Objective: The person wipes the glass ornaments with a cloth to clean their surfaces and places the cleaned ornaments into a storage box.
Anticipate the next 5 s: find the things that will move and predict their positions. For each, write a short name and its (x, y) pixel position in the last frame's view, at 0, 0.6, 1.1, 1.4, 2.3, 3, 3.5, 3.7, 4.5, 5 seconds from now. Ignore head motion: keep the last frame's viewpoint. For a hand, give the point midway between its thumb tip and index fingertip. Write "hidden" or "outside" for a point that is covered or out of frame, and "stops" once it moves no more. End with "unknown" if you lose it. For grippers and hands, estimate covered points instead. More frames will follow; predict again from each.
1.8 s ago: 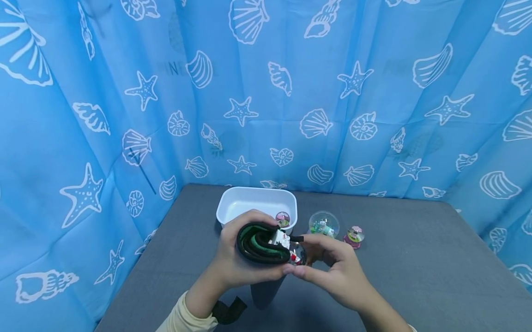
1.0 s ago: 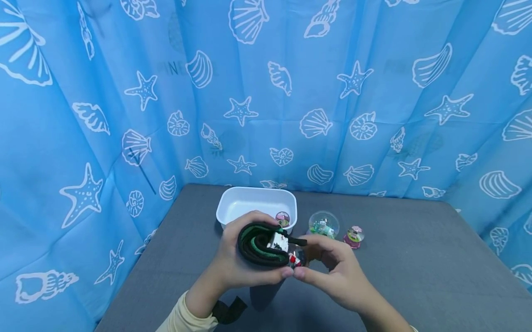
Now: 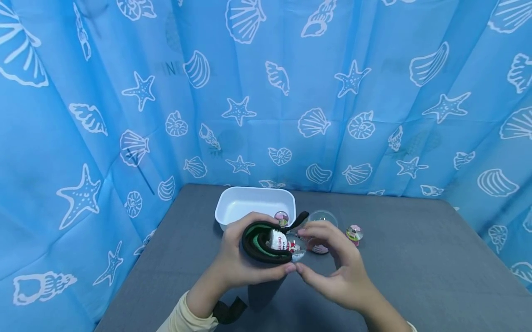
folded gray and green cloth: (263, 251) (262, 251) (260, 248) (260, 247) (251, 236) (234, 227) (226, 222) (224, 220) (230, 220) (230, 221)
small snow globe with white base: (288, 245) (288, 246) (287, 243) (289, 242) (311, 219) (295, 213) (265, 200) (264, 202) (262, 214) (263, 215)
left hand: (290, 244) (290, 245) (287, 241) (287, 239) (274, 228) (255, 216) (245, 210) (243, 209) (248, 211) (249, 211)
right hand: (302, 248) (302, 245) (302, 249) (303, 247) (325, 222) (302, 212) (270, 199) (267, 201) (267, 214) (265, 217)

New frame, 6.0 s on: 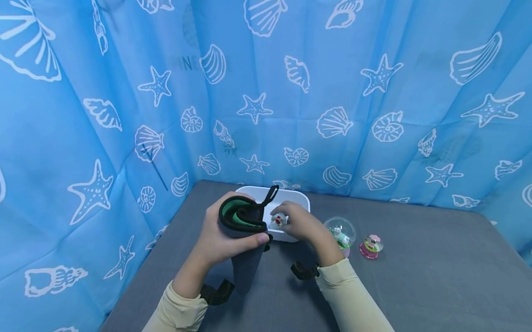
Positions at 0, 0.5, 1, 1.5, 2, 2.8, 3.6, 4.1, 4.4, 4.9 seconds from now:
folded gray and green cloth: (244, 229) (244, 229) (243, 228) (245, 229) (247, 231) (244, 232) (245, 237) (250, 239) stops
left hand: (264, 219) (264, 219) (264, 218) (265, 220) (268, 222) (266, 224) (269, 227) (274, 229) stops
right hand: (283, 221) (282, 221) (279, 220) (280, 215) (285, 214) (322, 218) (353, 234) (388, 233) (396, 233) (391, 241)

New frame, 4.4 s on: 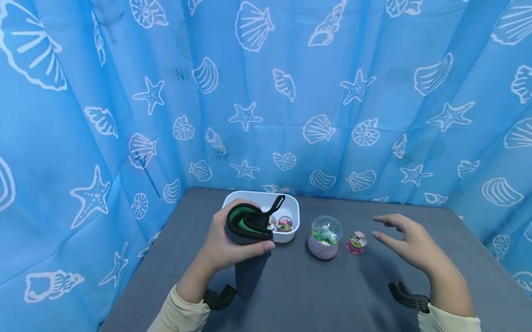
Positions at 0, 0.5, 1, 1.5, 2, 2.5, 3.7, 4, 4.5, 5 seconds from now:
small snow globe with pink base: (357, 243) (357, 243) (357, 243) (356, 242) (357, 241) (357, 241) (353, 214) (343, 219) (327, 229) (310, 238)
right hand: (376, 226) (373, 235) (368, 240) (364, 243) (362, 241) (362, 242) (360, 219) (351, 224) (336, 234) (319, 242)

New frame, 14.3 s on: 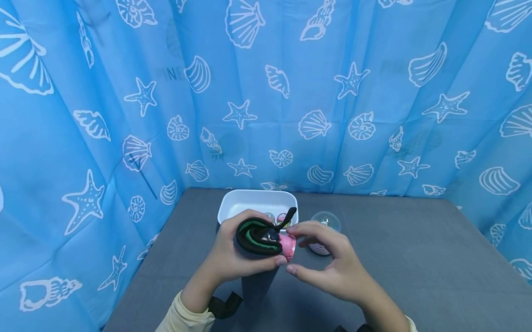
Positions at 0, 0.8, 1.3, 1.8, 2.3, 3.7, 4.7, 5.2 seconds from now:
small snow globe with pink base: (281, 242) (281, 243) (282, 243) (283, 245) (285, 243) (305, 251) (304, 248) (299, 253)
right hand: (294, 249) (293, 252) (293, 251) (295, 250) (299, 242) (304, 239) (301, 246) (298, 252)

